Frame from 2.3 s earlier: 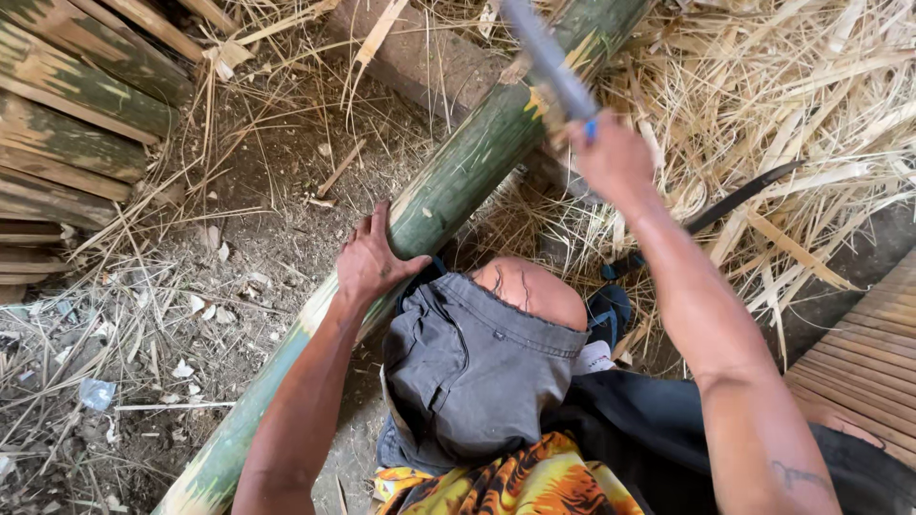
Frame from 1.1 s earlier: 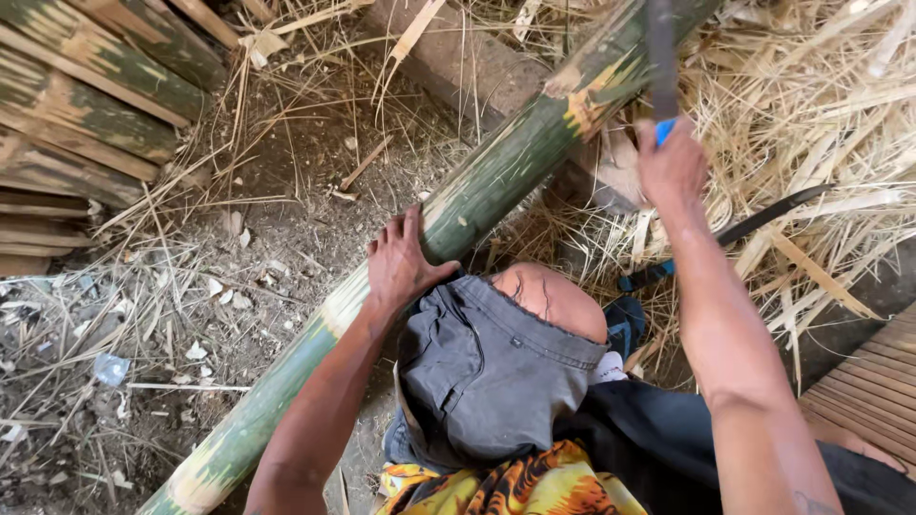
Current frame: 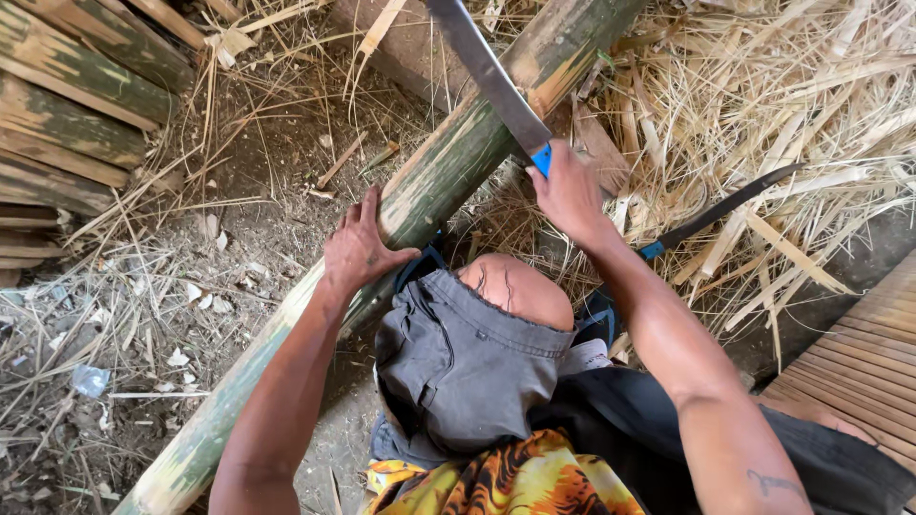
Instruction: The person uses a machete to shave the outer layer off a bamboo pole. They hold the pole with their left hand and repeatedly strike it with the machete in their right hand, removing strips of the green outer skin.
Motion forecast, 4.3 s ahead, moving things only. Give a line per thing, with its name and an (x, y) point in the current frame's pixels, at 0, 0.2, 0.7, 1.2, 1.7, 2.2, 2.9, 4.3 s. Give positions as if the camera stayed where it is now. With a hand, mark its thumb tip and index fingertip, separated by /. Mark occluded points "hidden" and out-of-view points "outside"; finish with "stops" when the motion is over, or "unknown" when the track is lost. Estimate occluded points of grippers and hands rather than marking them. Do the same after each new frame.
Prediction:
machete with blue handle: (501, 92) (424, 163) (456, 149) (456, 130) (499, 72) (549, 55) (504, 95) (480, 117)
left hand: (416, 255)/(368, 185) (414, 253)/(368, 194) (416, 248)/(367, 185) (423, 253)/(370, 192) (421, 253)/(373, 192) (422, 256)/(370, 195) (418, 265)/(380, 199) (428, 263)/(381, 210)
right hand: (531, 168)/(553, 149) (480, 207)/(496, 184) (537, 188)/(542, 167) (533, 166)/(538, 144) (552, 145)/(569, 128) (581, 142)/(593, 130) (552, 164)/(566, 154) (558, 160)/(552, 129)

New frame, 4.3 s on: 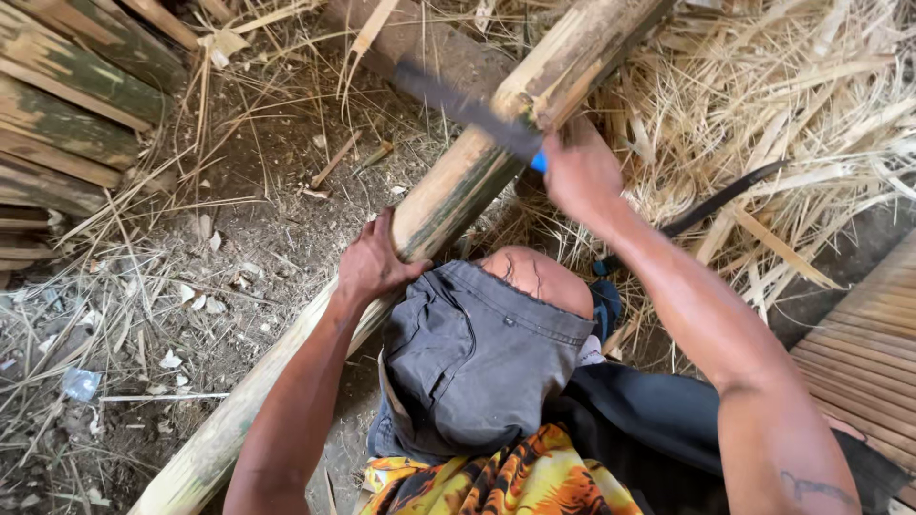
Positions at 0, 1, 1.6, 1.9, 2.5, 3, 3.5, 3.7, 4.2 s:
machete with blue handle: (484, 119) (497, 128) (628, 61) (616, 48) (584, 15) (571, 52) (463, 98) (481, 89) (503, 84)
long bamboo pole: (429, 215) (429, 223) (432, 222) (437, 213) (479, 191) (425, 204) (388, 212) (398, 214) (400, 212)
left hand: (431, 264)/(383, 212) (436, 266)/(386, 206) (435, 271)/(387, 208) (438, 250)/(396, 196) (510, 119)/(499, 129) (363, 208)/(362, 228) (374, 165)/(364, 188) (384, 182)/(365, 194) (387, 213)/(355, 206)
right hand: (560, 162)/(555, 132) (593, 168)/(577, 156) (652, 142)/(665, 132) (649, 126)/(658, 110) (593, 90)/(637, 68) (579, 130)/(616, 109) (491, 169)/(532, 155) (491, 166)/(526, 165) (499, 171)/(525, 153)

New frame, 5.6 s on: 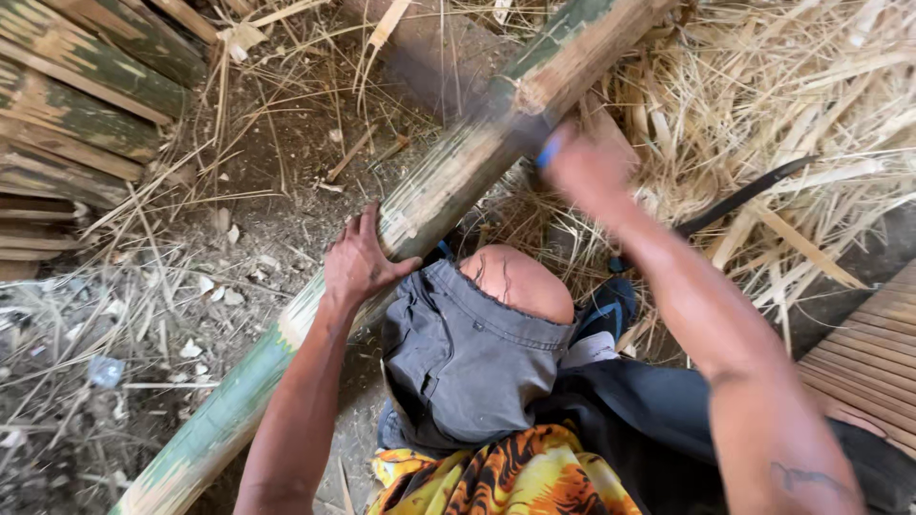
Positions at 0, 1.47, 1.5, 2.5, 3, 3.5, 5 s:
machete with blue handle: (487, 112) (578, 49) (552, 64) (494, 126) (663, 69) (434, 195) (457, 90)
long bamboo pole: (421, 215) (418, 216) (416, 217) (411, 218) (415, 222) (413, 229) (393, 208)
left hand: (418, 268)/(369, 205) (415, 260)/(370, 199) (414, 259)/(370, 199) (415, 261)/(367, 203) (419, 262)/(370, 199) (404, 267)/(376, 209) (399, 249)/(347, 200)
right hand: (556, 154)/(566, 136) (590, 130)/(614, 120) (571, 141)/(599, 127) (524, 191)/(544, 184) (625, 138)/(656, 127) (491, 218)/(512, 193) (502, 159)/(525, 144)

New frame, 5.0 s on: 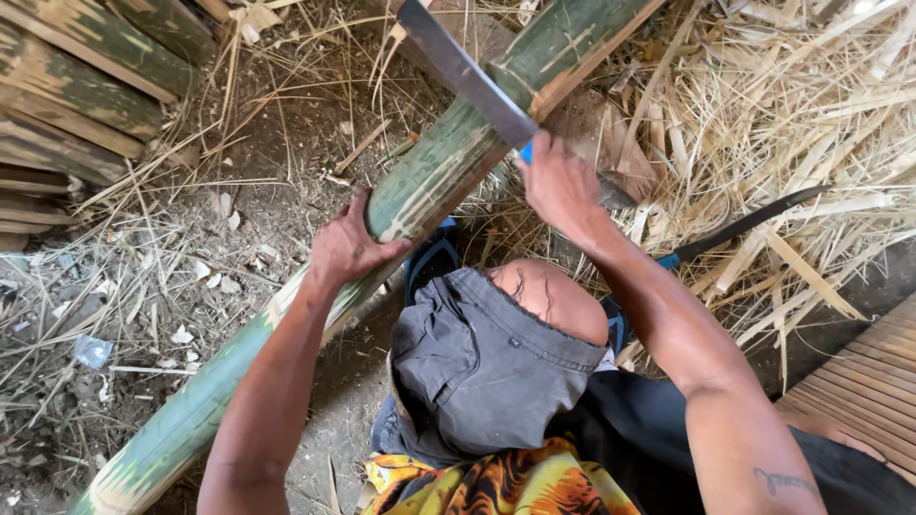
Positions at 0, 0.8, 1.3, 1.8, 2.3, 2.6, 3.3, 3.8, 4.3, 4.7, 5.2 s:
machete with blue handle: (479, 89) (495, 84) (573, 44) (500, 75) (589, 50) (427, 195) (529, 62) (466, 134) (489, 86) (472, 108) (542, 68)
long bamboo pole: (406, 203) (402, 207) (405, 206) (402, 200) (413, 205) (412, 219) (419, 215) (421, 214) (419, 212) (417, 214) (412, 222)
left hand: (410, 244)/(360, 191) (404, 246)/(361, 190) (402, 247)/(359, 192) (400, 240)/(358, 185) (411, 246)/(362, 189) (417, 252)/(366, 195) (421, 256)/(370, 200) (423, 256)/(370, 195) (421, 256)/(373, 196) (424, 259)/(374, 199) (389, 201)/(375, 205)
right hand: (520, 161)/(544, 148) (545, 148)/(559, 140) (590, 116)/(603, 102) (543, 149)/(553, 143) (606, 124)/(621, 118) (508, 204)/(508, 195) (572, 133)/(591, 109) (538, 177)/(544, 160) (541, 155)/(556, 128) (542, 165)/(544, 149) (551, 145)/(577, 148)

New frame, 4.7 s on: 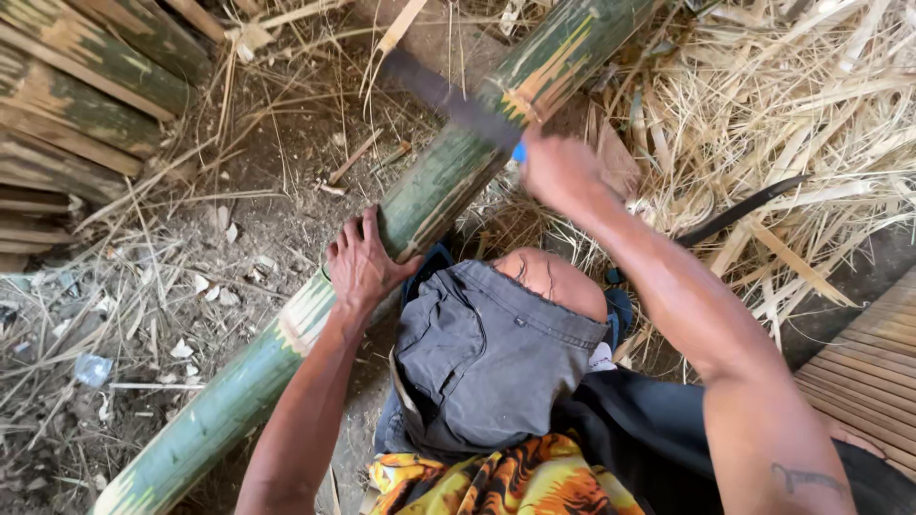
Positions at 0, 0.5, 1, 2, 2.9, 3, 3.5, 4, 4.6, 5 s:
machete with blue handle: (467, 112) (535, 71) (509, 73) (576, 45) (490, 90) (623, 34) (500, 70) (585, 47) (463, 125) (560, 52)
left hand: (423, 262)/(371, 203) (387, 206)/(372, 210) (408, 250)/(364, 194) (418, 245)/(371, 190) (409, 241)/(363, 188) (409, 242)/(365, 190) (399, 238)/(363, 191) (410, 243)/(368, 192) (425, 252)/(374, 199) (426, 256)/(374, 199)
right hand: (537, 166)/(539, 150) (546, 146)/(572, 149) (515, 147)/(546, 135) (588, 97)/(606, 86) (561, 144)/(572, 132) (609, 86)/(617, 91) (537, 143)/(551, 132) (592, 108)/(609, 102) (536, 171)/(539, 162) (588, 119)/(605, 107)

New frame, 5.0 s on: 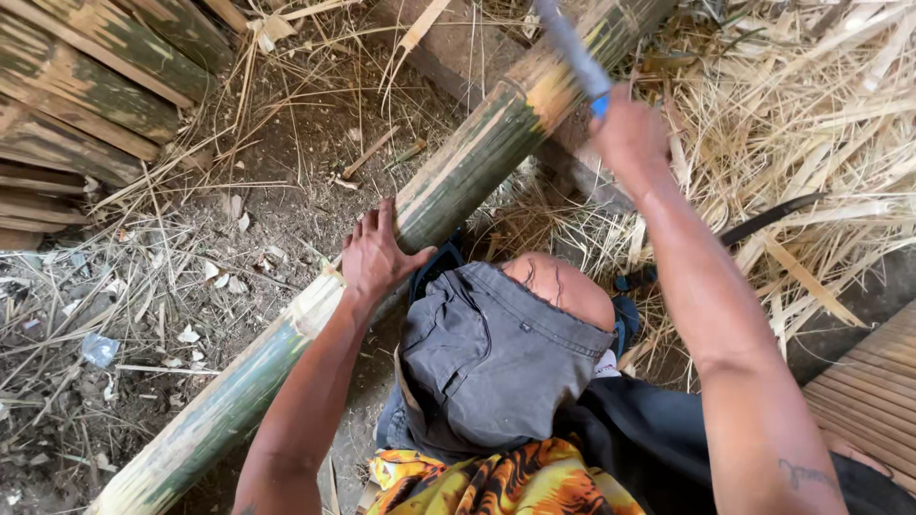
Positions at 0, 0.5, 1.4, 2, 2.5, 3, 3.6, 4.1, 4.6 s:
machete with blue handle: (574, 51) (483, 114) (484, 84) (635, 59) (416, 191) (473, 153) (505, 80) (566, 54) (483, 113)
left hand: (433, 253)/(383, 194) (438, 252)/(387, 195) (384, 185)/(369, 207) (418, 242)/(373, 182) (423, 247)/(390, 193) (425, 244)/(378, 189) (411, 242)/(373, 196) stops
right hand: (600, 119)/(617, 107) (546, 163)/(557, 144) (507, 165)/(541, 155) (611, 125)/(634, 127) (474, 211)/(503, 193) (518, 183)/(552, 164) (531, 141)/(561, 141) (570, 106)/(596, 120) (523, 172)/(552, 166)

